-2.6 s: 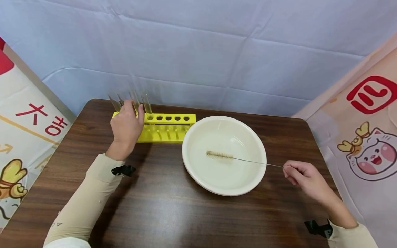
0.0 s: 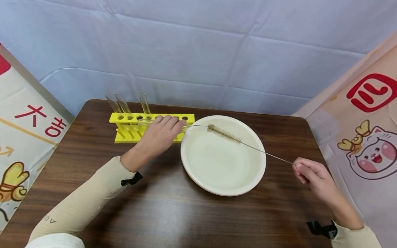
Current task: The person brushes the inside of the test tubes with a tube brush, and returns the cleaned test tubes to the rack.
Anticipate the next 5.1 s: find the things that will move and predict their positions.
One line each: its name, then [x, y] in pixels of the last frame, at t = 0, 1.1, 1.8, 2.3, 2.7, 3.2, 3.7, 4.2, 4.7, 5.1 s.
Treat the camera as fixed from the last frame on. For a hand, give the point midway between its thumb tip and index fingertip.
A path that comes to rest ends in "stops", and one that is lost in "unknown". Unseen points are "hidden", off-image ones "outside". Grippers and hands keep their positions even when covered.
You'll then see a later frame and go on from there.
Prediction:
wire-handled tube brush: [252, 147] [244, 145] [229, 141] [217, 142] [211, 142] [211, 142] [213, 144] [222, 147] [232, 147] [236, 147]
clear glass test tube: [174, 126] [181, 131] [184, 130] [195, 135] [198, 138] [200, 137] [201, 141] [190, 137] [187, 135] [183, 135]
left hand: [187, 124] [195, 133] [199, 131] [208, 138] [211, 140] [213, 141] [213, 144] [202, 140] [199, 139] [195, 137]
right hand: [302, 170] [291, 163] [274, 160] [261, 160] [253, 160] [258, 160] [259, 162] [266, 161] [279, 160] [285, 159]

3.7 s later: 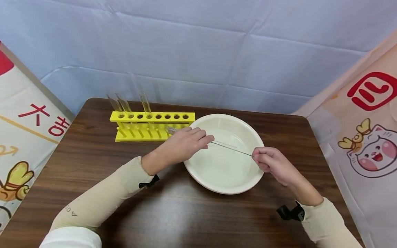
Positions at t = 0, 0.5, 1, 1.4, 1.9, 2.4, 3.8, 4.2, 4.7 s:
wire-handled tube brush: [214, 143] [223, 145] [233, 145] [237, 145] [240, 148] [244, 148] [245, 146] [246, 147] [236, 146]
clear glass test tube: [202, 139] [191, 136] [188, 133] [184, 133] [180, 133] [180, 133] [177, 131] [180, 132] [184, 135]
left hand: [214, 143] [203, 138] [200, 137] [196, 135] [193, 135] [193, 136] [191, 134] [194, 135] [197, 136]
right hand: [260, 160] [267, 159] [280, 158] [286, 158] [288, 162] [299, 165] [292, 162] [292, 155] [284, 150]

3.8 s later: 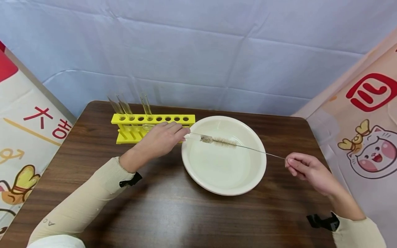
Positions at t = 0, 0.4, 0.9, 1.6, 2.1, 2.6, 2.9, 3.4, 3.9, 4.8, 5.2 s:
wire-handled tube brush: [245, 147] [246, 148] [236, 147] [211, 145] [208, 143] [209, 145] [210, 146] [219, 145] [230, 145] [238, 146] [244, 150]
clear glass test tube: [177, 133] [180, 134] [184, 136] [194, 138] [197, 139] [199, 140] [198, 140] [188, 137] [185, 135] [181, 134] [180, 135]
left hand: [191, 136] [193, 137] [197, 138] [209, 142] [210, 141] [211, 143] [210, 143] [201, 140] [200, 138] [195, 137] [194, 137]
right hand: [292, 163] [291, 156] [283, 151] [255, 154] [253, 155] [255, 160] [256, 159] [263, 158] [277, 159] [288, 161] [294, 165]

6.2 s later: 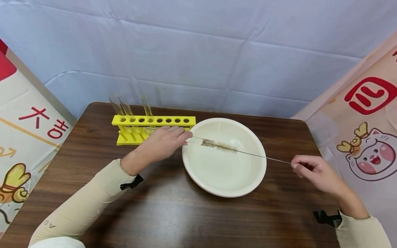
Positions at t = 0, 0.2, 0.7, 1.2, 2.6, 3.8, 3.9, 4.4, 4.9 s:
wire-handled tube brush: [248, 153] [248, 152] [251, 147] [252, 147] [211, 142] [214, 144] [216, 145] [225, 148] [232, 148]
clear glass test tube: [180, 136] [180, 136] [179, 135] [179, 135] [198, 140] [198, 139] [197, 139] [191, 137] [188, 137]
left hand: [193, 139] [193, 139] [192, 138] [193, 138] [211, 143] [210, 142] [208, 141] [203, 141] [201, 139]
right hand: [298, 169] [296, 166] [300, 161] [301, 160] [254, 157] [260, 159] [262, 160] [273, 162] [281, 162]

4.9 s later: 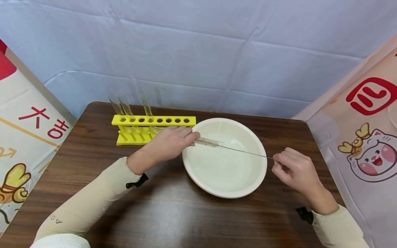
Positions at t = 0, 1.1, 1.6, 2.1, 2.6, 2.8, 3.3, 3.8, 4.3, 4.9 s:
wire-handled tube brush: [232, 149] [242, 151] [242, 151] [251, 149] [257, 146] [263, 145] [258, 160] [256, 162] stops
clear glass test tube: [188, 137] [181, 136] [182, 135] [178, 133] [178, 133] [175, 132] [168, 124] [150, 111] [134, 103] [129, 103]
left hand: [201, 139] [194, 138] [195, 137] [192, 136] [191, 135] [189, 134] [182, 126] [160, 110] [141, 101] [135, 97]
right hand: [282, 162] [295, 166] [290, 164] [300, 162] [306, 157] [310, 158] [301, 163] [297, 165] stops

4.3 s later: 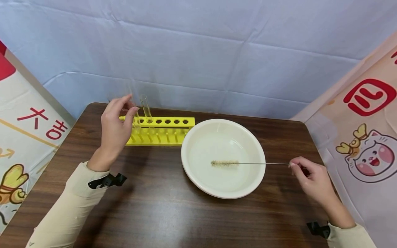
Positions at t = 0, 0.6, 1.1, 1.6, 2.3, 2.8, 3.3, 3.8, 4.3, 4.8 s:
clear glass test tube: [133, 104] [128, 104] [133, 99] [135, 100] [137, 110] [137, 113] stops
left hand: [140, 101] [134, 98] [138, 97] [141, 101] [143, 109] [143, 114] [144, 116] [134, 116] [131, 110] [133, 110]

